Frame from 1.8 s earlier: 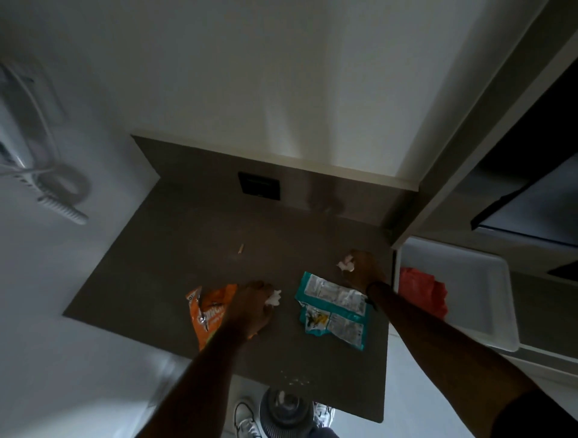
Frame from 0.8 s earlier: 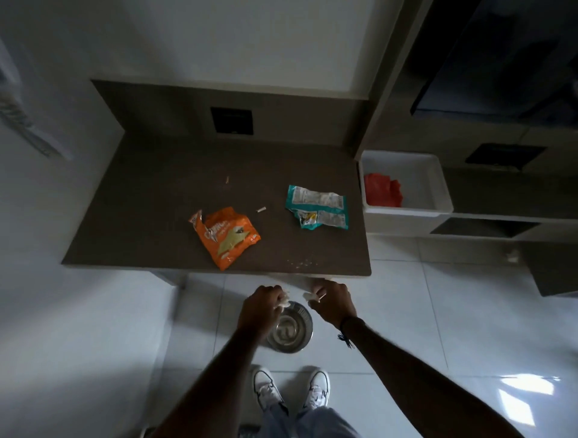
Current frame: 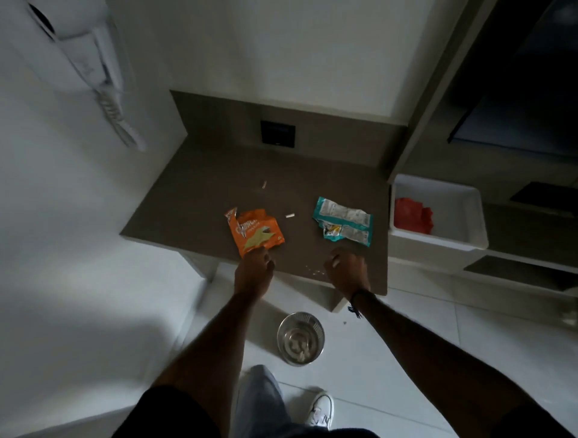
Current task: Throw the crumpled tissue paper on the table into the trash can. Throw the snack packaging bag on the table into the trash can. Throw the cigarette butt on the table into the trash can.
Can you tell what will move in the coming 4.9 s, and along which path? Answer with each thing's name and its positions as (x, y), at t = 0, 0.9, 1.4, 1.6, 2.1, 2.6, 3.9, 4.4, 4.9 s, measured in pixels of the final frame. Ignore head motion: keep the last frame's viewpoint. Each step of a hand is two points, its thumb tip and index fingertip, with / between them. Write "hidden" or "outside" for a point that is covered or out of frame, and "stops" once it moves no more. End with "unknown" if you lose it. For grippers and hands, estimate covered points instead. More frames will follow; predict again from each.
orange snack bag: (255, 231) (261, 225) (276, 241) (282, 251) (287, 280) (290, 322) hidden hidden hidden
teal snack bag: (343, 222) (340, 224) (310, 214) (312, 229) (315, 255) (309, 322) (298, 339) stops
tan cigarette butt: (264, 184) (264, 184) (264, 184) (264, 184) (264, 184) (264, 184) (264, 184) (264, 184) (266, 196)
left hand: (271, 259)/(267, 258) (252, 240)/(247, 242) (268, 265)/(267, 265) (269, 276)/(269, 277) (262, 295)/(265, 282) (259, 291)/(260, 261) (270, 245)/(257, 223) (264, 189)/(258, 187) (263, 191)/(260, 194)
right hand: (331, 260)/(330, 262) (346, 236)/(352, 228) (315, 236)/(315, 233) (305, 257)/(304, 255) (301, 294)/(307, 286) (307, 337)/(309, 334) (317, 259)/(315, 252) (296, 214)/(294, 212) (292, 215)/(291, 219)

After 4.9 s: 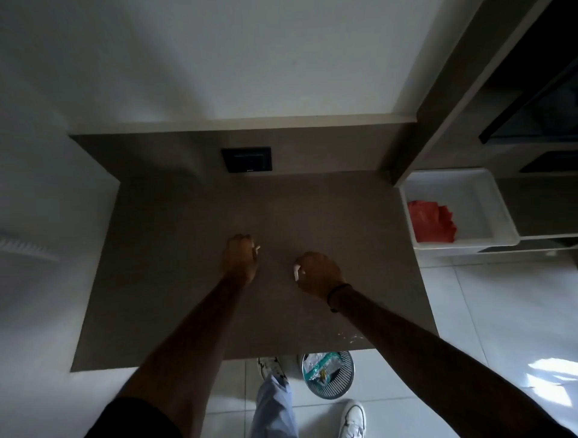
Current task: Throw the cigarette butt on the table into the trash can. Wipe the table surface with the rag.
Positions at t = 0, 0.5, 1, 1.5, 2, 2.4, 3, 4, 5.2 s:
tan cigarette butt: (257, 249) (314, 378) hidden hidden hidden hidden hidden hidden hidden
white cigarette butt: (296, 273) (358, 365) hidden hidden hidden hidden hidden hidden hidden
red rag: (432, 222) (432, 222) (432, 222) (432, 222) (432, 222) (435, 222) (383, 257) (375, 269) (375, 269)
round metal trash can: (328, 373) (328, 373) (328, 373) (328, 373) (328, 373) (328, 373) (328, 373) (328, 373) (333, 428)
left hand: (254, 246)/(249, 248) (330, 381)/(330, 377) (329, 391)/(330, 386) (404, 309)/(378, 258) (421, 220)/(421, 199) (430, 216)/(430, 193) (374, 252)/(374, 234) (315, 375)/(308, 374) (294, 435)/(289, 426)
right hand: (303, 272)/(300, 274) (364, 382)/(359, 362) (383, 390)/(383, 377) (448, 283)/(463, 257) (448, 225)/(459, 211) (447, 222)/(446, 214) (398, 262)/(402, 251) (364, 378)/(365, 375) (380, 402)/(381, 388)

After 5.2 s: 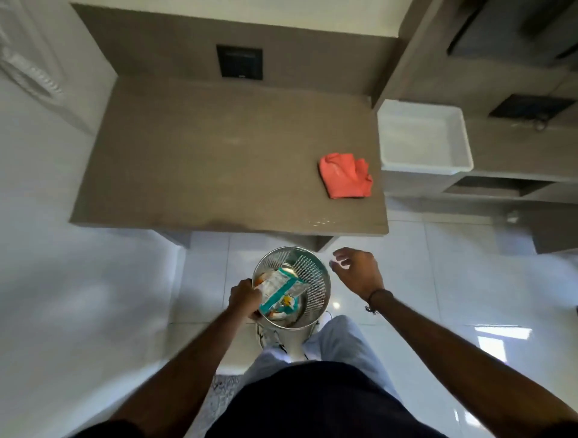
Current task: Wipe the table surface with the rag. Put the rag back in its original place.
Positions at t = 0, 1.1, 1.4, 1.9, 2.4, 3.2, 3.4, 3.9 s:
red rag: (345, 176) (318, 221) (277, 269) (316, 208) (322, 204) stops
round metal trash can: (291, 288) (278, 280) (272, 286) (273, 278) (283, 284) (296, 300) (298, 301) (304, 305)
left hand: (258, 291)/(255, 289) (248, 285)/(246, 285) (243, 285)/(242, 287) (246, 283)/(243, 285) (255, 289)/(256, 285) (285, 313)/(279, 307) (289, 315)/(284, 307) (290, 254)/(293, 245)
right hand: (331, 265)/(334, 258) (313, 238)/(303, 216) (292, 254)/(279, 250) (327, 200)/(327, 197) (310, 289)/(314, 284) (314, 312)/(314, 301) (316, 310)/(318, 301) (337, 253)/(339, 249)

